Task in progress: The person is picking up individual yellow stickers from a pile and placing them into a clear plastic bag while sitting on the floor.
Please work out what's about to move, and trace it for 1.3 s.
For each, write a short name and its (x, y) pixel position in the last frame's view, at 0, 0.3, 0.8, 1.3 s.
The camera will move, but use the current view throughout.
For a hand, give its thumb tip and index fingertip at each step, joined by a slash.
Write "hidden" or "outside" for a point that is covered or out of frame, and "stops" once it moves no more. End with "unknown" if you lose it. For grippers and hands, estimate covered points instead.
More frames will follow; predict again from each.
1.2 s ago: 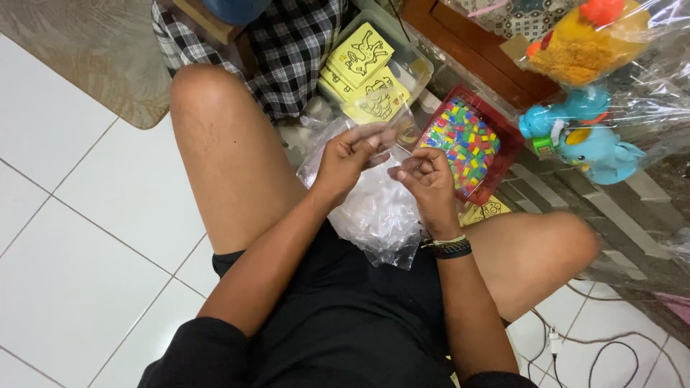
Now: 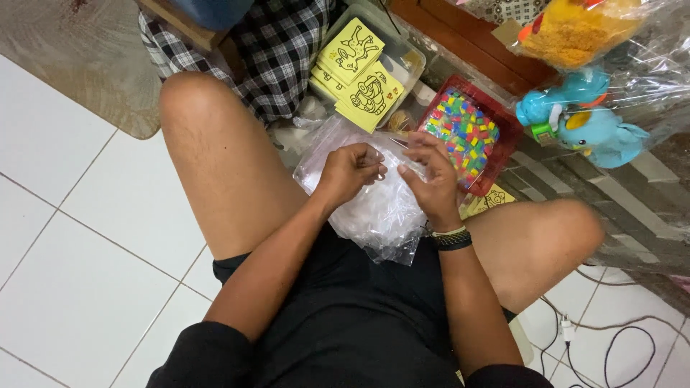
small clear plastic bag: (395, 151) (391, 159) (308, 69) (302, 78)
left hand: (383, 170)/(381, 160) (382, 176)/(385, 167) (318, 98)/(316, 88) (315, 102)/(313, 95)
right hand: (396, 164)/(406, 147) (394, 173)/(399, 166) (387, 131)/(383, 115) (351, 120)/(354, 90)

